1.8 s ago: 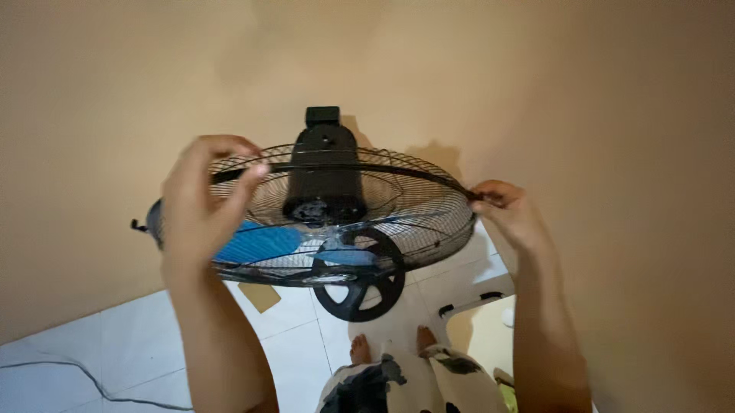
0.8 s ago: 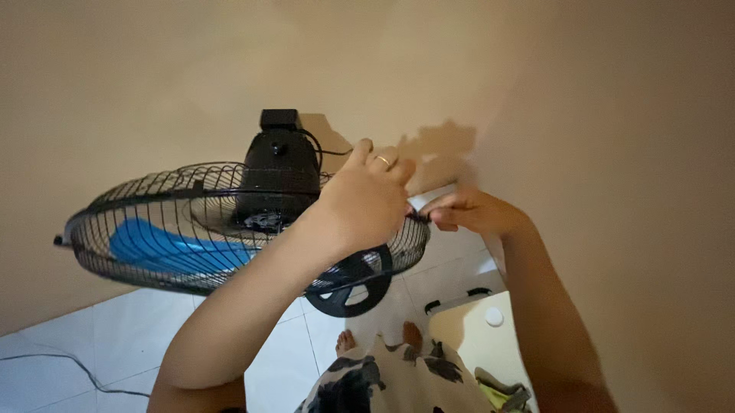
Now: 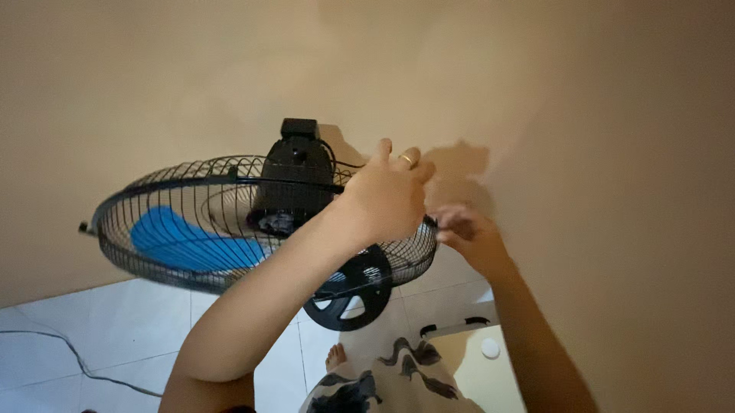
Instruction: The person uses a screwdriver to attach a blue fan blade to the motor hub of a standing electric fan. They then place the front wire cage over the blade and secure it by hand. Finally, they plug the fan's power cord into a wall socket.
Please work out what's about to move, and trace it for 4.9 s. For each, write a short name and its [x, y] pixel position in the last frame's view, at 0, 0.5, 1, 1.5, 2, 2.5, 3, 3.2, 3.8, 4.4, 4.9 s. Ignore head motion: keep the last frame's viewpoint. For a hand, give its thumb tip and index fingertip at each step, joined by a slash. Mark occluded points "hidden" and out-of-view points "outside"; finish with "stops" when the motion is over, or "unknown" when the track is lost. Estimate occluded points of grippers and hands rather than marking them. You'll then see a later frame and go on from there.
black standing fan with wire cage and blue blade: [273, 224] [262, 231] [268, 237] [268, 234] [262, 234] [263, 233] [256, 229] [257, 228] [259, 223] [263, 222] [262, 230]
left hand: [414, 214]/[404, 206] [414, 199]/[406, 177] [413, 187]/[408, 175] [422, 196]/[416, 184] [426, 207]/[416, 191] [414, 195]/[406, 187] [399, 186]/[395, 179] [397, 188]/[393, 183] [412, 193]/[406, 189] [414, 193]/[403, 188] [415, 156]/[403, 147]
right hand: [441, 237]/[445, 230] [432, 221]/[437, 208] [441, 212]/[444, 201] [440, 203]/[439, 201] [436, 198]/[425, 196] [438, 221]/[445, 208] [427, 213]/[427, 199] [437, 199]/[432, 193] [435, 198]/[436, 212] [432, 193]/[433, 209] [430, 201]/[433, 184]

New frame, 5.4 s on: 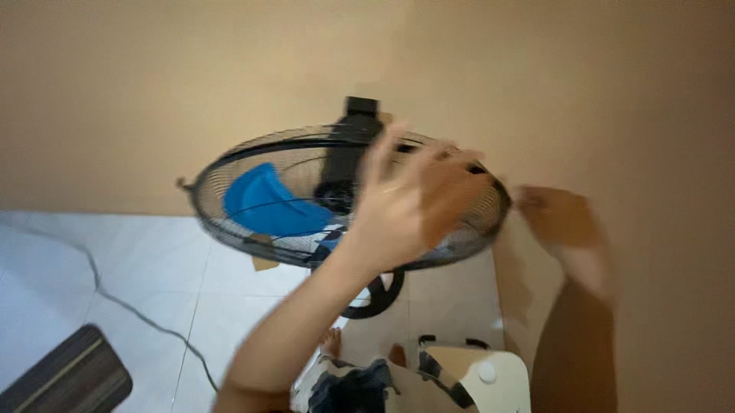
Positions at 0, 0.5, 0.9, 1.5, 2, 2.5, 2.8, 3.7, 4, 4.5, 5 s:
black standing fan with wire cage and blue blade: [342, 201] [341, 212] [302, 222] [295, 234] [285, 241] [296, 242] [297, 221] [381, 212] [369, 211] [375, 212] [361, 219]
left hand: [434, 194]/[441, 184] [216, 205]/[210, 190] [232, 222]/[223, 199] [218, 227]/[226, 223] [222, 249]/[221, 247] [222, 249]/[220, 245] [217, 229]/[205, 197] [285, 218]/[309, 208] [269, 228]/[306, 220] [263, 229]/[304, 221] [258, 240]/[296, 228]
right hand: [513, 196]/[519, 182] [206, 188]/[188, 172] [239, 202]/[216, 185] [220, 225]/[267, 213] [221, 226]/[264, 219] [236, 219]/[262, 212] [200, 247]/[202, 230] [236, 240]/[236, 234] [215, 249]/[220, 242] [246, 241]/[242, 239] [240, 252]/[235, 246]

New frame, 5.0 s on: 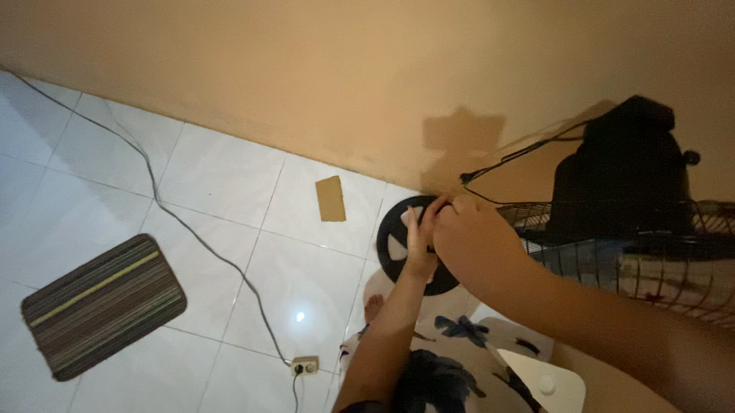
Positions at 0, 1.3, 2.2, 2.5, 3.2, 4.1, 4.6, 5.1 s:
black standing fan with wire cage and blue blade: [620, 247] [603, 227] [596, 256] [603, 247] [606, 239] [474, 182] [453, 212] [468, 205]
left hand: [414, 207]/[450, 201] [445, 223]/[453, 224] [429, 211]/[451, 211] [411, 198]/[457, 203] [386, 211]/[426, 199] [557, 283]/[565, 292] [607, 349]/[610, 331] [557, 262]/[554, 238]
right hand: [461, 245]/[456, 236] [397, 177]/[404, 166] [413, 247]/[419, 230] [455, 265]/[462, 248] [425, 266]/[420, 239] [607, 265]/[604, 256] [569, 267]/[558, 262] [574, 254]/[562, 247]

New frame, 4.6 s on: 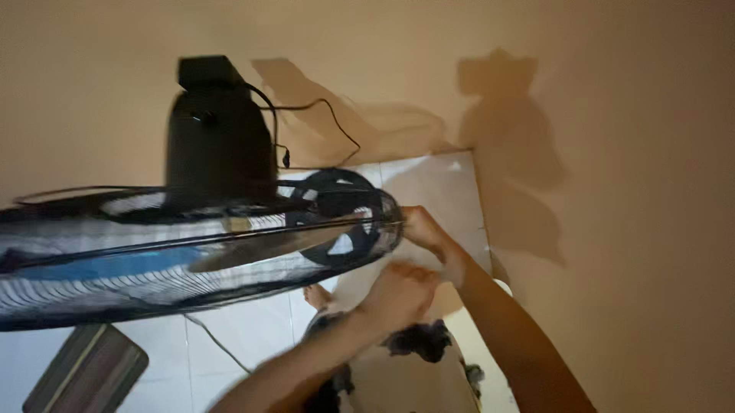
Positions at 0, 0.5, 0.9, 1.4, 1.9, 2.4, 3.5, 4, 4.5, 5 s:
black standing fan with wire cage and blue blade: [218, 235] [205, 229] [212, 208] [213, 207] [204, 213] [193, 213] [191, 213] [218, 204] [287, 193] [243, 234]
left hand: [418, 310]/[422, 287] [352, 234]/[356, 206] [368, 207]/[372, 175] [379, 207]/[385, 175] [368, 220]/[371, 178] [391, 245]/[390, 203] [407, 235]/[407, 217] [446, 208]/[446, 198] [261, 320]/[259, 318] [110, 267]/[110, 246]
right hand: [389, 227]/[383, 224] [379, 214]/[374, 209] [375, 222]/[373, 213] [373, 222]/[373, 210] [372, 223]/[372, 211] [373, 226]/[375, 210] [384, 218]/[381, 211] [382, 222]/[379, 220] [371, 238]/[366, 237] [175, 401]/[169, 401]

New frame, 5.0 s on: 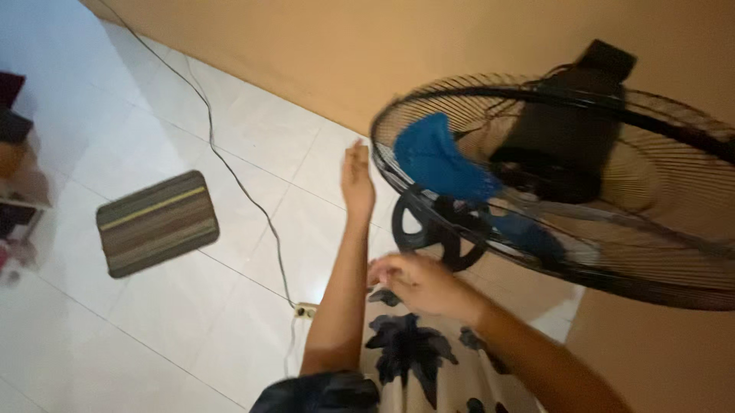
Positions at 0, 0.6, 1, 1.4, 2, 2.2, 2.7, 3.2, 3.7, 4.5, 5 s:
black standing fan with wire cage and blue blade: [546, 189] [560, 196] [561, 203] [563, 210] [565, 210] [596, 218] [609, 242] [578, 272] stops
black fan power cord with plug: [518, 144] [518, 144] [518, 144] [518, 144] [515, 130] [527, 127] [431, 118] [340, 185] [371, 161] [491, 173] [453, 172]
left hand: [359, 155]/[359, 140] [402, 190]/[409, 187] [404, 165]/[426, 167] [405, 169]/[429, 176] [489, 138]/[503, 128] [534, 123]/[552, 109] outside/[541, 7] [279, 113]/[305, 130] [240, 44]/[252, 27] [577, 137]/[619, 128] [545, 117]/[541, 106]
right hand: [386, 280]/[375, 278] [406, 147]/[409, 148] [400, 155]/[403, 155] [393, 171]/[395, 162] [465, 201]/[500, 168] [480, 194]/[527, 171] [478, 216]/[519, 189] [351, 211]/[378, 154] [373, 184]/[375, 190] [357, 212]/[353, 198] [329, 243]/[326, 235]

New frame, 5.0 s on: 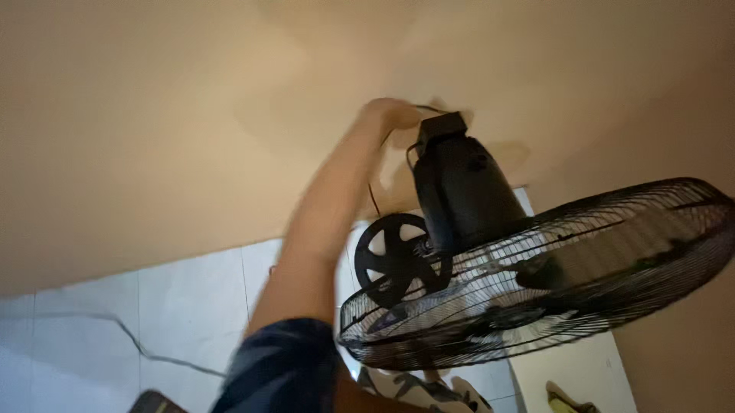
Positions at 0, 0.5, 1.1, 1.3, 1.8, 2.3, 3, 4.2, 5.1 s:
black standing fan with wire cage and blue blade: [511, 270] [511, 270] [511, 270] [511, 270] [511, 270] [511, 270] [511, 270] [480, 186] [517, 196]
black fan power cord with plug: [374, 197] [298, 370] outside outside outside outside outside hidden outside
left hand: [418, 119]/[409, 112] [295, 357]/[294, 349] outside outside outside outside outside [428, 279]/[378, 246] [473, 175]/[451, 119]
right hand: [303, 337]/[296, 329] [315, 331]/[318, 327] outside outside [383, 412]/[394, 406] outside outside [570, 235]/[593, 213] [707, 141]/[686, 122]

